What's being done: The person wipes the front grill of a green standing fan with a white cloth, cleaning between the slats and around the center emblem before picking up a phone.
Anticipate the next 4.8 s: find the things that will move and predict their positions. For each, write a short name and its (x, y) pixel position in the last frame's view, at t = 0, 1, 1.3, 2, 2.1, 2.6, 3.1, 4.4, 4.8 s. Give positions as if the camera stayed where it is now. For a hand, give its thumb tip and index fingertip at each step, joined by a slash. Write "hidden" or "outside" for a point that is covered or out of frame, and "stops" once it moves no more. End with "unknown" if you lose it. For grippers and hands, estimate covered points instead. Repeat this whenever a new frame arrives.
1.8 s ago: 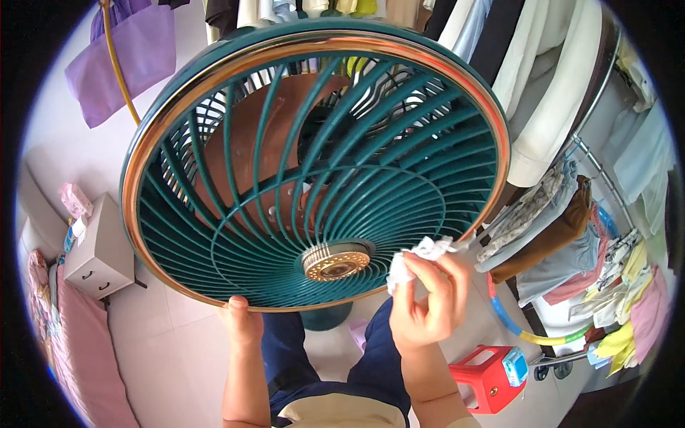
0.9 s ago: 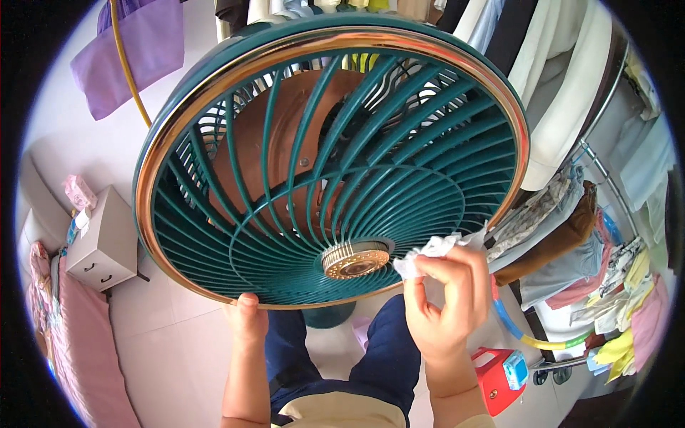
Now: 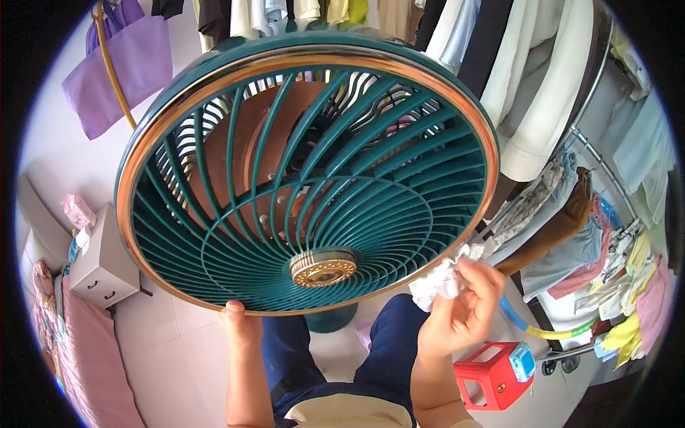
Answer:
white cloth: (441, 280) (392, 248) (420, 252) (458, 236) (455, 236) (452, 294) (375, 343) (247, 263) (237, 259)
left hand: (230, 304)/(224, 270) (224, 303)/(221, 266) (229, 302)/(222, 267) (232, 297)/(225, 263) (230, 299)/(222, 264) (224, 299)/(207, 279) (372, 363)/(361, 345) (283, 274)/(272, 262) (269, 269)/(261, 257)
right hand: (443, 278)/(454, 265) (364, 265)/(358, 256) (415, 257)/(424, 244) (453, 243)/(459, 230) (458, 244)/(460, 231) (465, 302)/(467, 281) (373, 353)/(371, 341) (446, 254)/(420, 225) (444, 249)/(426, 228)

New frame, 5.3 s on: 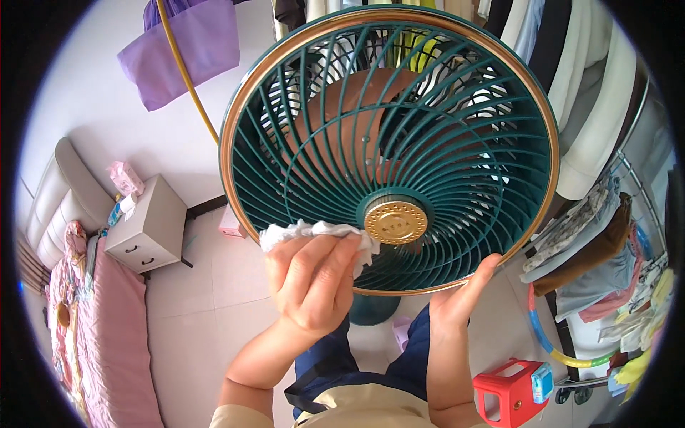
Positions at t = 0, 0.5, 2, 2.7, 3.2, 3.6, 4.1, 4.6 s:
white cloth: (319, 238) (320, 237) (327, 250) (310, 252) (343, 252) (352, 254) (359, 260) (356, 280)
left hand: (349, 251)/(349, 239) (344, 248)/(346, 236) (339, 259)/(343, 257) (321, 262)/(322, 258) (352, 255)/(350, 253) (354, 258)/(354, 257) (362, 267)/(360, 267) (357, 283)/(352, 279)

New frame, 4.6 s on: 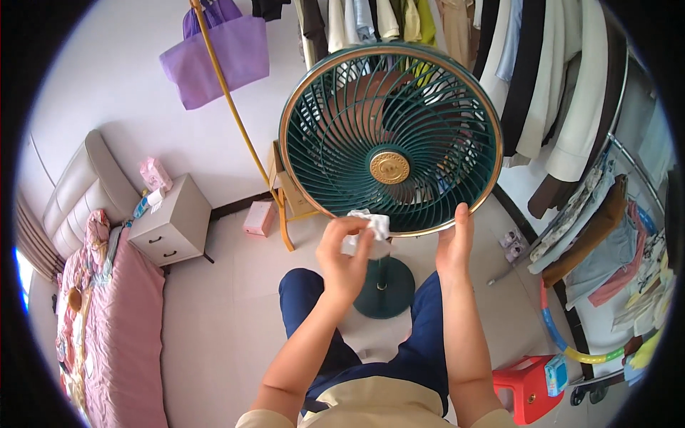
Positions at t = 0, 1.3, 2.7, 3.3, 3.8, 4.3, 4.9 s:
white cloth: (367, 230) (284, 402) outside outside outside outside outside
left hand: (368, 234)/(364, 228) (271, 386)/(275, 383) outside unknown
right hand: (464, 208)/(462, 188) (292, 398)/(297, 390) outside outside outside outside outside/(202, 425)

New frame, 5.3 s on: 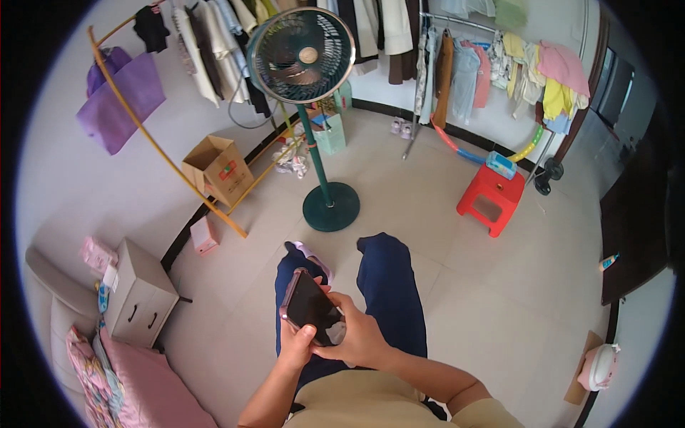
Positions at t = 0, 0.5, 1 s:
white cloth: (337, 332) (382, 269) (368, 200)
phone in a glittery pink case: (312, 308) (329, 216) (343, 167)
left hand: (312, 330)/(313, 280) (294, 201)/(342, 200) (317, 160)/(346, 160)
right hand: (314, 349)/(327, 296) (369, 252)/(358, 248) (348, 209)/(361, 180)

